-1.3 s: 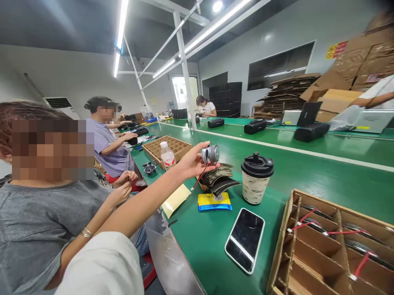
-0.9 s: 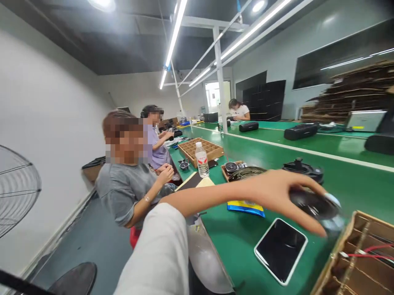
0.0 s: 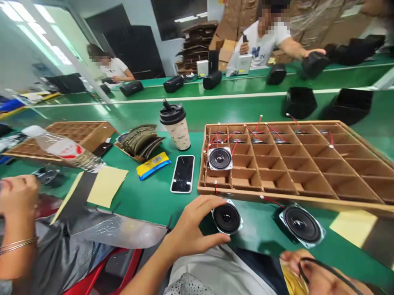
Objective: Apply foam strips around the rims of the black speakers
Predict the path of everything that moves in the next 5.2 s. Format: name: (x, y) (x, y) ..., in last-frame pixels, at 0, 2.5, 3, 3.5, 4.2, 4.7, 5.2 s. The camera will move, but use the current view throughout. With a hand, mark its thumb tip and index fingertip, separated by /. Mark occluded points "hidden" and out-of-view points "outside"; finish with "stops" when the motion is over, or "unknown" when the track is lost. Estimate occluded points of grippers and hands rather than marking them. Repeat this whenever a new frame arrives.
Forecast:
black speaker with red wire: hidden (130, 134) (172, 144) (248, 173) stops
thin black foam strip: hidden hidden (270, 215) (265, 218) (257, 224) (246, 219) (276, 234)
left hand: (229, 242)/(229, 206) (128, 129)/(118, 133) (175, 130)/(163, 130) (271, 247)/(274, 222) (216, 216)/(226, 211) (200, 226)/(211, 209) (213, 218)/(220, 214)

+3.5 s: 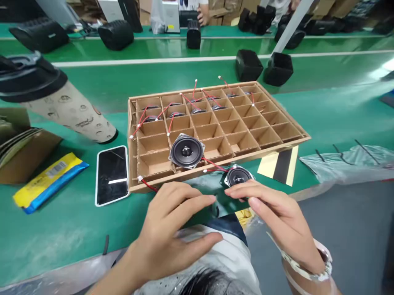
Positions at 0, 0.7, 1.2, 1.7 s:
thin black foam strip: (209, 197) (201, 209) (187, 212) (218, 211)
left hand: (216, 227)/(214, 203) (159, 219)/(170, 207) (140, 243)/(146, 218) (159, 221)/(162, 215)
right hand: (247, 198)/(230, 196) (223, 204)/(200, 197) (204, 201)/(192, 199) (240, 204)/(230, 203)

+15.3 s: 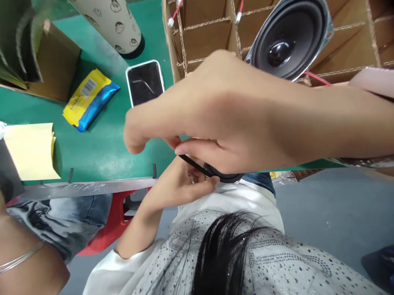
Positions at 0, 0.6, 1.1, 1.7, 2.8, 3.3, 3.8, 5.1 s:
black speaker with red wire: (227, 172) (227, 171) (225, 170) (222, 169) (219, 176) (216, 176) (216, 179) (218, 160)
thin black foam strip: (197, 166) (199, 165) (202, 162) (208, 162) hidden hidden hidden (203, 161)
left hand: (217, 180)/(213, 182) (218, 177)/(208, 167) (217, 174)/(209, 154) (213, 164)/(202, 160) (212, 178)/(203, 182) (210, 178)/(217, 189) (210, 177)/(213, 146) (201, 167)/(200, 174)
right hand: (156, 131)/(185, 135) (190, 145)/(153, 143) (190, 145)/(177, 147) (215, 153)/(197, 154) (207, 154)/(216, 168) (206, 159)/(207, 171) (206, 164)/(210, 176) (217, 127)/(205, 138)

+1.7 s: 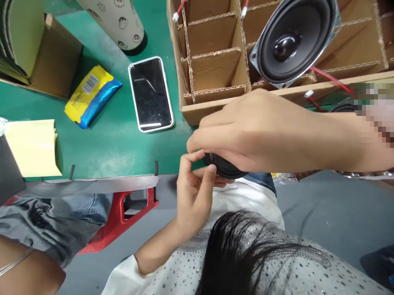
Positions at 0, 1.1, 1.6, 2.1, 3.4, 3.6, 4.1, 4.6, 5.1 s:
black speaker with red wire: (225, 166) (223, 171) (220, 172) (220, 176) (221, 156) (223, 158) (221, 155) (218, 131) (218, 131)
left hand: (216, 161)/(205, 156) (215, 174)/(206, 178) (213, 174)/(220, 185) (212, 173)/(216, 142) (204, 163)/(203, 170) (204, 163)/(198, 166) (218, 155)/(210, 139) (341, 188)/(383, 183) (380, 165)/outside
right hand: (218, 150)/(200, 151) (211, 150)/(220, 163) (209, 155)/(211, 167) (209, 160)/(213, 173) (221, 123)/(208, 134) (221, 121)/(208, 134) (373, 182)/(369, 172) outside outside

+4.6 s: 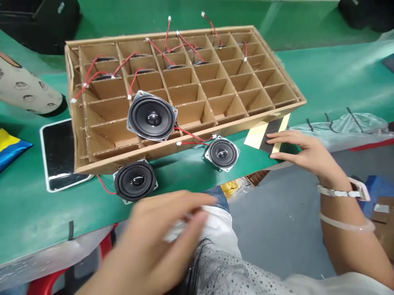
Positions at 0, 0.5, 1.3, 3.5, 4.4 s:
yellow backing sheet with black foam strips: (269, 135) (264, 135) (267, 136) (283, 144) (278, 151)
left hand: (195, 217)/(212, 207) (261, 176)/(273, 153) (257, 176)/(264, 144) (232, 174)/(243, 149) (193, 186)/(206, 182)
right hand: (269, 156)/(268, 145) (270, 155)/(261, 151) (263, 162)/(259, 158) unknown

